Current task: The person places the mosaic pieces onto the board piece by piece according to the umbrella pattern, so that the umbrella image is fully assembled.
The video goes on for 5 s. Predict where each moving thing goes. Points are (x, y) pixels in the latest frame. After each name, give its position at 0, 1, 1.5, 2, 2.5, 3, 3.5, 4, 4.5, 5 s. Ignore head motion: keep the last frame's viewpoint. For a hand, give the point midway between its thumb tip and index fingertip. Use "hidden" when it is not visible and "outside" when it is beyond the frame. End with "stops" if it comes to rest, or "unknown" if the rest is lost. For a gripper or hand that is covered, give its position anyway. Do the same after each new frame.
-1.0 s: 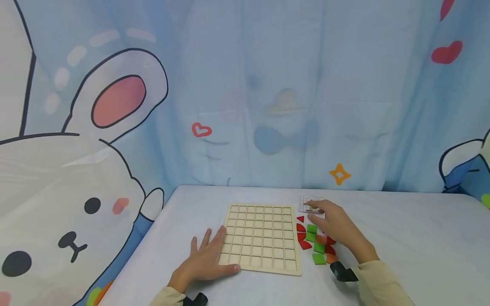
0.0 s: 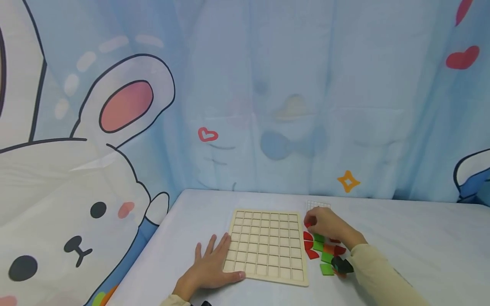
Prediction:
small red triangle tile: (308, 224) (288, 212) (271, 215) (267, 217) (263, 223) stops
right hand: (317, 225) (296, 215) (279, 217) (276, 220) (275, 218) (277, 219) (280, 213) (307, 211) (332, 220) (340, 233)

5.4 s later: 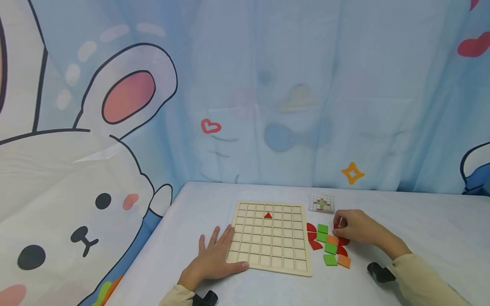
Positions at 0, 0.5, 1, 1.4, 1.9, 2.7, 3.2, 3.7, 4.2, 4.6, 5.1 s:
red quarter-circle tile: (338, 228) (335, 224) (332, 221) (312, 215) (285, 213) (258, 221) stops
right hand: (343, 228) (346, 224) (340, 217) (324, 211) (298, 209) (273, 216) (273, 217) (272, 219) (284, 211) (312, 206) (326, 214)

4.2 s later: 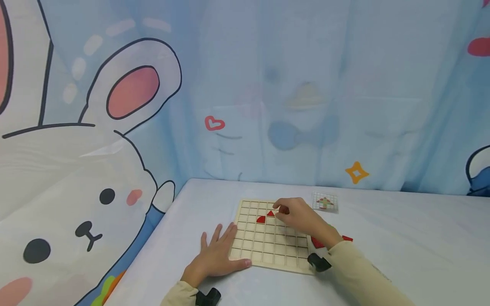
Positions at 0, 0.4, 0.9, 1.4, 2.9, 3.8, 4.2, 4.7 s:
green square tile: (326, 228) (326, 228) (326, 228) (326, 228) (320, 217) (299, 217) (281, 218) (273, 219)
right hand: (287, 210) (315, 205) (329, 213) (335, 224) (331, 212) (311, 212) (294, 212) (285, 213)

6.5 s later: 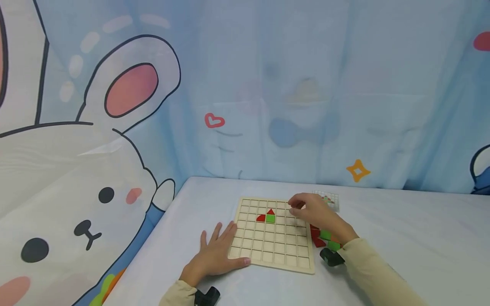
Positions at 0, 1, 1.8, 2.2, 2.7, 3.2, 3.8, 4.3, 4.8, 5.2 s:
red quarter-circle tile: (314, 227) (314, 227) (316, 222) (311, 216) (291, 214) (283, 218) stops
right hand: (301, 207) (322, 221) (325, 219) (321, 212) (302, 211) (294, 213) (291, 215) (292, 216) (298, 214) (315, 213)

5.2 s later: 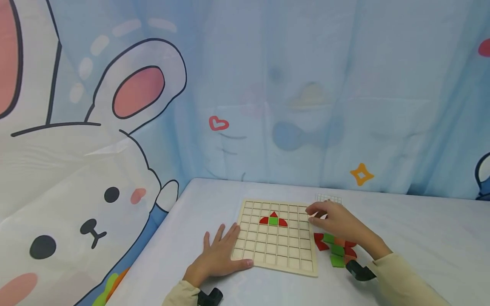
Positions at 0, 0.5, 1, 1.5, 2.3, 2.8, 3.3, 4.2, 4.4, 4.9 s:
red quarter-circle tile: (322, 246) (322, 246) (322, 246) (322, 246) (322, 245) (320, 241) (314, 237) (273, 225) (266, 225) (257, 225)
right hand: (318, 216) (337, 221) (337, 224) (328, 233) (331, 246) (329, 242) (323, 238) (284, 226) (278, 225) (270, 224)

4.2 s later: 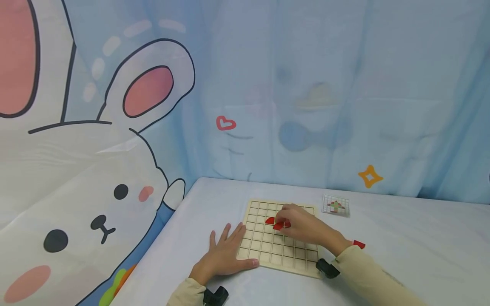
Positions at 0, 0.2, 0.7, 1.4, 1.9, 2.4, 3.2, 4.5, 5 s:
red quarter-circle tile: (279, 226) (272, 225) (263, 225) (259, 227) stops
right hand: (290, 227) (284, 226) (276, 224) (274, 226) (273, 226) (272, 225) (294, 210) (341, 232) (342, 237)

